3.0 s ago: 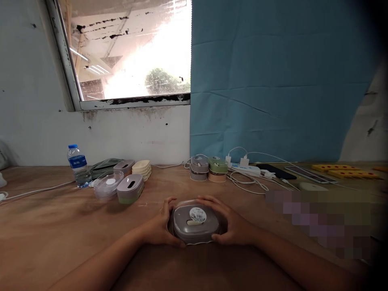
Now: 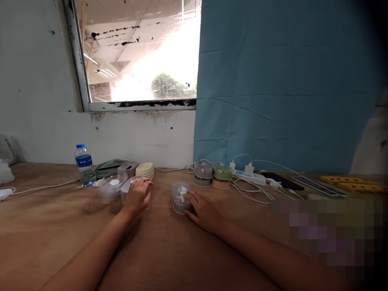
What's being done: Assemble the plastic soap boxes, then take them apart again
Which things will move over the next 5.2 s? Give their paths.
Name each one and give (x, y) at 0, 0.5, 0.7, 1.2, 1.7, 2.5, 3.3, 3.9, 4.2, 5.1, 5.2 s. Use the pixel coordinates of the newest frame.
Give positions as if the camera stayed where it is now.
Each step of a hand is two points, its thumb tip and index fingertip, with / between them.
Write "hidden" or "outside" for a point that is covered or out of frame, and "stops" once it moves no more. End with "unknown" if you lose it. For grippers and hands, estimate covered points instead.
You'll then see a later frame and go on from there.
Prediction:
clear plastic lid: (181, 193) (184, 173) stops
grey soap box with cream base: (181, 200) (182, 178) stops
grey slotted soap tray: (131, 188) (133, 184) (133, 182) (204, 221) (209, 224) (215, 196) (197, 229) (196, 231) (195, 232) (199, 233) (199, 233)
cream soap box base: (144, 167) (144, 167) (144, 167) (144, 167) (150, 167) (206, 232) (199, 252) stops
clear plastic lid: (113, 184) (113, 184) (113, 184) (113, 184) (113, 184) (113, 184) (113, 184) (113, 184) (114, 184) (185, 190) (189, 188)
right hand: (189, 211)/(184, 196) (181, 186)/(181, 177) (184, 202)/(178, 185) (223, 244)/(211, 223) (225, 243)/(219, 236) (230, 216)/(225, 207) (213, 245)/(205, 236) (216, 255)/(203, 243) (217, 255)/(205, 243) (217, 228)/(212, 194) (211, 226)/(211, 189)

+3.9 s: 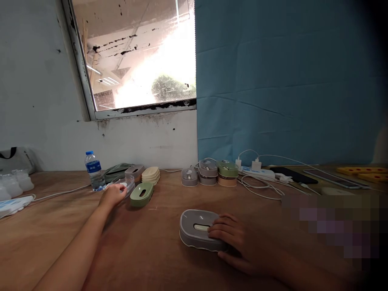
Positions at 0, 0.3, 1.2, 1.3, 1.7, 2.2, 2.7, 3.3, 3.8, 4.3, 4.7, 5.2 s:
grey slotted soap tray: (201, 229) (201, 229) (203, 230) (203, 230) (203, 230) (201, 230) (201, 231) (201, 229) (202, 229) (197, 220) (179, 178) (187, 174)
cream soap box base: (198, 247) (198, 247) (198, 247) (198, 247) (198, 247) (199, 246) (199, 248) (199, 246) (200, 246) (194, 233) (177, 186) hidden
clear plastic lid: (121, 187) (121, 187) (187, 189) (190, 187) (195, 192) (202, 222) (200, 223) (201, 221) (201, 221) (197, 211) (179, 173) (186, 169)
left hand: (127, 189)/(127, 191) (126, 189)/(126, 192) (165, 184)/(168, 184) (171, 190)/(173, 190) (190, 227)/(190, 210) (184, 213)/(183, 209) (184, 223)/(184, 212) (188, 239)/(188, 207) (186, 245)/(187, 204) (181, 224)/(179, 195) (157, 194)/(154, 189) (158, 196)/(155, 191)
right hand: (223, 252)/(210, 240) (224, 252)/(211, 240) (221, 225)/(214, 192) (215, 223)/(213, 187) (202, 227)/(199, 183) (215, 246)/(202, 212) (219, 258)/(201, 211) (219, 253)/(203, 210) (221, 253)/(204, 209) (215, 242)/(199, 208) (182, 190)/(183, 173) (181, 177)/(183, 166)

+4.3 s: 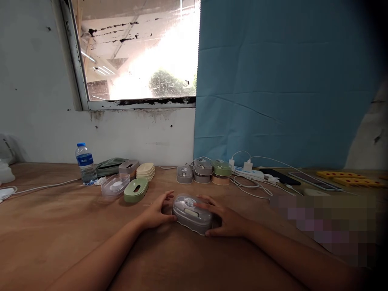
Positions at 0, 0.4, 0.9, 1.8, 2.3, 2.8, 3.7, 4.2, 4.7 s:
grey slotted soap tray: (192, 216) (175, 175) (183, 171) (186, 169) stops
cream soap box base: (191, 229) (174, 182) hidden hidden hidden hidden hidden hidden hidden
clear plastic lid: (192, 208) (176, 170) (182, 166) (186, 164) stops
green slotted soap tray: (136, 190) (136, 190) (136, 190) (136, 190) (136, 190) (136, 190) (139, 188) (189, 204) (193, 215)
cream soap box base: (145, 167) (145, 167) (145, 167) (145, 167) (149, 168) (148, 167) (192, 218) (194, 231) (194, 231)
left hand: (176, 219)/(175, 192) (153, 190)/(150, 185) (153, 192)/(150, 187) (146, 185)/(144, 181) (145, 174)/(149, 172) (149, 170)/(153, 166) (144, 197)/(145, 187) (176, 222)/(180, 206) (177, 229)/(184, 216)
right hand: (209, 237)/(195, 205) (178, 187)/(179, 169) (177, 174)/(179, 163) (173, 187)/(171, 184) (215, 237)/(210, 240) (221, 230)/(213, 231) (220, 232)/(206, 224) (221, 228)/(207, 205) (221, 233)/(207, 216)

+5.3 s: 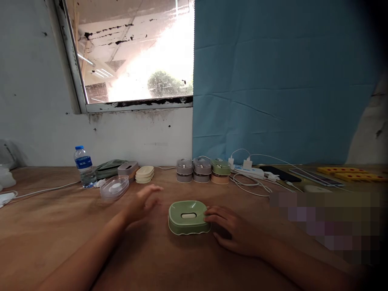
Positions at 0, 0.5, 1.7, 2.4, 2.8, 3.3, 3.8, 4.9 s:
green slotted soap tray: (189, 217) (189, 217) (189, 217) (190, 220) (189, 221) (189, 221) (189, 224) (163, 182)
clear plastic lid: (115, 187) (117, 186) (185, 178) (190, 212) (189, 213) (189, 213) (189, 216) (164, 176)
left hand: (156, 201)/(161, 190) (119, 186)/(120, 180) (184, 203)/(179, 195) (176, 215)/(176, 203) (174, 219)/(173, 205) (174, 233)/(176, 205) (171, 244)/(180, 208) (142, 190)/(142, 186)
right hand: (220, 233)/(205, 223) (219, 232)/(204, 222) (189, 200)/(188, 173) (207, 238)/(188, 200) (207, 240)/(188, 201) (206, 241)/(187, 203) (205, 244)/(185, 208) (163, 189)/(162, 179)

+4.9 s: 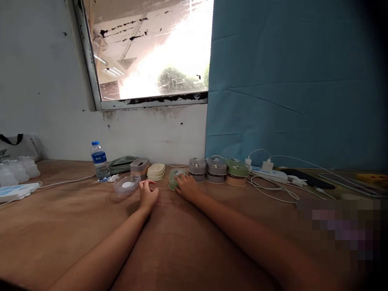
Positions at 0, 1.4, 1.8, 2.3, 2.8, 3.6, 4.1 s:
green slotted soap tray: (176, 181) (180, 173) stops
cream soap box base: (156, 169) (211, 213) (212, 224) (215, 221) (209, 221) (210, 242) (206, 242)
grey slotted soap tray: (140, 165) (140, 165) (140, 165) (142, 165) (187, 180) (210, 219) (209, 220)
right hand: (176, 188)/(175, 178) (227, 245)/(217, 233) (225, 256)/(215, 237) (240, 251)/(223, 239) (232, 243)/(214, 227) (234, 256)/(214, 218) (233, 248)/(213, 220)

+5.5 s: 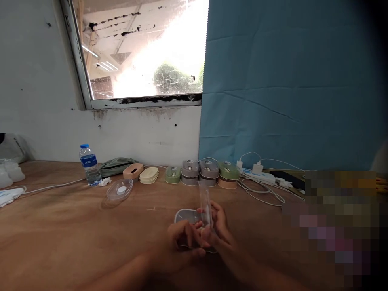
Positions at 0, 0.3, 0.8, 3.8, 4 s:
grey slotted soap tray: (191, 223) (191, 223) (200, 232) (174, 170) (174, 170)
clear plastic lid: (206, 207) (197, 220) (198, 224) (174, 166) (174, 166)
left hand: (201, 250)/(187, 247) (159, 196)/(154, 195) (181, 220)/(173, 214) (163, 168)/(160, 164) (154, 175)/(153, 171)
right hand: (207, 228)/(207, 202) (205, 243)/(196, 210) (210, 255)/(195, 216) unknown

